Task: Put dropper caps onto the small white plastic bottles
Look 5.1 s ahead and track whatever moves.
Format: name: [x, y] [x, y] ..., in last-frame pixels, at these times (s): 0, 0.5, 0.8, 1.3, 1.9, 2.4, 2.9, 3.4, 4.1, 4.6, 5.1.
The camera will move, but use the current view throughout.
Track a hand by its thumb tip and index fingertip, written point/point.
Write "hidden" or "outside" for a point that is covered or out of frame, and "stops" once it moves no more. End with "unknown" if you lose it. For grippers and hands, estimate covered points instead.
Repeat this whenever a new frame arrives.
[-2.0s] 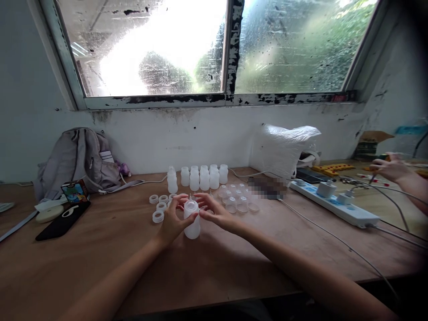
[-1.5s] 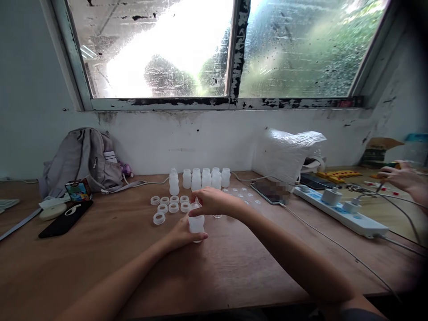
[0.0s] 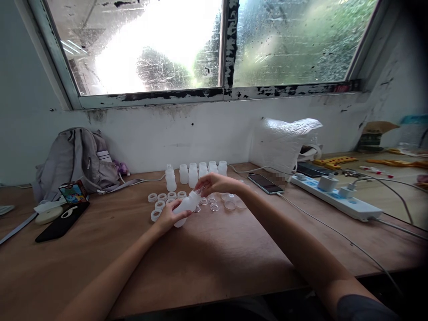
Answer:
small white plastic bottle: [185, 210] [186, 212] [184, 210] [184, 212] [187, 221] [187, 223] [184, 204] [182, 207] [184, 206] [188, 208] [190, 209]
white screw collar with clear teat: [194, 198] [196, 199] [193, 198] [194, 199] [192, 196] [190, 197] [186, 189] [187, 192] [189, 193] [194, 197] [195, 196]
clear dome cap: [229, 203] [229, 203] [229, 203] [229, 203] [229, 203] [229, 203] [229, 203] [229, 203] [227, 196] [202, 186] [199, 192]
left hand: [190, 211]/[190, 206] [193, 213]/[191, 207] [191, 211]/[189, 206] [191, 212]/[190, 207] [191, 215]/[200, 214] [194, 222]/[199, 220] [192, 212]/[188, 204] [192, 212]/[188, 207] [193, 214]/[188, 208] [196, 218]/[191, 210] [196, 219]/[193, 207]
right hand: [203, 197]/[196, 191] [195, 189]/[209, 200] [197, 191]/[205, 196] [198, 193]/[207, 196] [187, 198]/[177, 195] [182, 195]/[180, 196] [184, 198]/[181, 188] [228, 204]/[232, 195] [221, 199]/[225, 194] [206, 180]/[208, 184] [200, 189]/[203, 191]

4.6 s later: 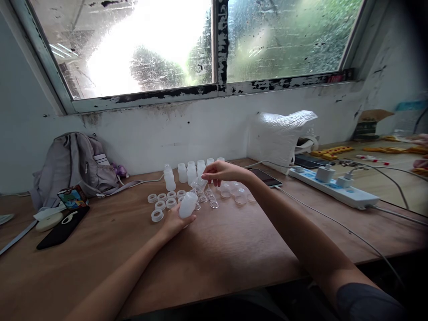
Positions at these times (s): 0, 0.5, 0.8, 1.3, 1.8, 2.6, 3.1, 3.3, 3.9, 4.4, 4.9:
small white plastic bottle: [187, 207] [189, 207] [189, 207] [185, 210] [183, 219] [188, 221] [181, 182] stops
white screw collar with clear teat: [193, 195] [194, 195] [195, 196] [194, 203] [194, 218] [199, 217] [183, 171] [179, 169] stops
clear dome cap: [199, 185] [196, 190] [197, 191] [199, 199] [200, 217] [205, 216] [184, 165] [178, 163] stops
left hand: [195, 217]/[190, 209] [196, 217]/[192, 206] [196, 217]/[192, 206] [191, 218]/[187, 202] [187, 230]/[190, 213] [194, 230]/[194, 210] [177, 201]/[174, 188] [174, 203]/[174, 196] [180, 208]/[181, 203] stops
right hand: [203, 178]/[205, 182] [198, 187]/[201, 189] [197, 189]/[203, 191] [201, 198]/[206, 200] [200, 221]/[197, 216] [202, 218]/[205, 218] [179, 169]/[183, 163] [176, 168]/[178, 160] [177, 170]/[176, 162] stops

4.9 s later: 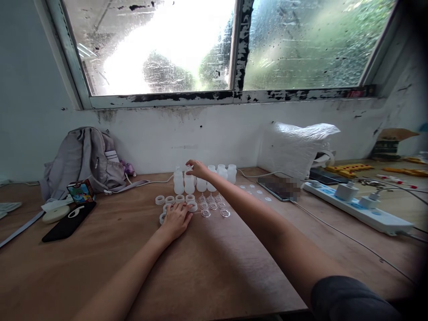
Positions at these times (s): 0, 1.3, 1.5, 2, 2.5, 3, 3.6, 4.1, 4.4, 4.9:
white screw collar ring: [192, 207] [192, 215] [190, 205] [196, 227] [199, 217] [203, 217] stops
clear silicone teat: [206, 212] [203, 214] [196, 227] [197, 229] [201, 221] [204, 224] stops
left hand: [192, 214]/[193, 207] [197, 217]/[191, 210] [193, 210]/[190, 201] [201, 237]/[199, 225] [198, 210]/[198, 214] [204, 218]/[202, 214] [203, 221]/[205, 214] [205, 221]/[206, 216] [205, 220]/[207, 212] [205, 214]/[206, 213]
right hand: [187, 174]/[186, 166] [205, 215]/[205, 213] [199, 230]/[199, 225] [206, 221]/[202, 218] [206, 222]/[201, 216] [206, 215]/[207, 216] [209, 220]/[205, 215] [210, 221]/[208, 217] [210, 219]/[208, 214] [208, 214]/[206, 216]

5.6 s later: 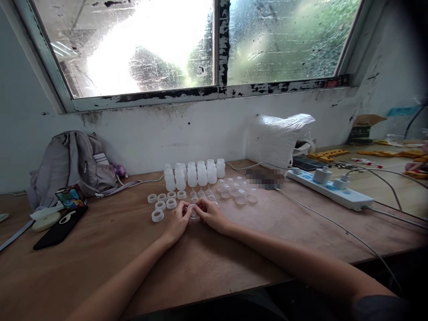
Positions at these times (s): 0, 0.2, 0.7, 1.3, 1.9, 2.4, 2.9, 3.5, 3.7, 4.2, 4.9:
left hand: [192, 207]/[193, 209] [193, 208]/[193, 209] [192, 208]/[193, 211] [193, 209]/[194, 206] [192, 209]/[192, 211] [196, 212]/[196, 212] [197, 217]/[196, 213] [191, 219]/[193, 214] [192, 216]/[193, 211] [190, 215]/[191, 211] [187, 216]/[193, 208]

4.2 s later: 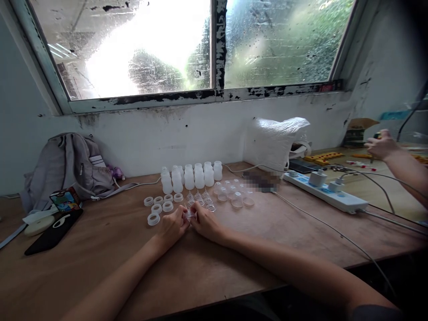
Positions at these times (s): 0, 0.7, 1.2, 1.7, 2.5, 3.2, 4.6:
white screw collar ring: [190, 214] [186, 215] [183, 215] [180, 211] [179, 208] [176, 203] [181, 205]
clear silicone teat: [190, 217] [186, 218] [183, 216] [180, 213] [177, 209] [171, 202] [176, 204]
small white plastic bottle: [189, 179] [189, 179] [189, 179] [187, 181] [193, 210] [191, 209] [196, 211]
left hand: [186, 219]/[186, 214] [183, 220]/[189, 212] [186, 215]/[188, 209] [182, 211]/[183, 207] [177, 203]/[177, 205] [172, 201]/[175, 202] [177, 205]/[177, 201]
right hand: [194, 218]/[191, 214] [191, 213]/[191, 212] [192, 199]/[187, 200] [189, 175]/[187, 174] [196, 206]/[195, 191] [193, 220]/[190, 202] [198, 222]/[194, 203]

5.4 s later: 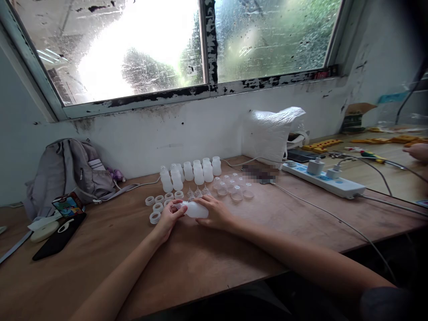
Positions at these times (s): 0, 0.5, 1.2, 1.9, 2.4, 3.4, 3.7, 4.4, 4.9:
white screw collar ring: [185, 208] [186, 209] [191, 197] [190, 198] [191, 199] [200, 200] stops
clear silicone teat: [180, 207] [178, 206] [188, 189] [189, 191] [189, 191] [205, 195] stops
small white plastic bottle: [199, 210] [207, 221] [195, 214] [193, 213] stops
clear dome cap: [237, 194] [237, 194] [237, 194] [237, 194] [232, 198] [210, 184] [208, 190] [206, 194] [205, 195]
left hand: [185, 206]/[182, 200] [186, 213]/[183, 199] [186, 206]/[185, 202] [195, 219]/[192, 203] [197, 219]/[192, 204] [190, 215]/[191, 202] stops
right hand: [198, 220]/[192, 202] [205, 215]/[194, 223] [197, 203]/[190, 208] [225, 183]/[222, 182] [230, 194]/[236, 193] [218, 181]/[214, 177] [215, 186]/[211, 182] [212, 190]/[207, 186] [211, 192]/[207, 190]

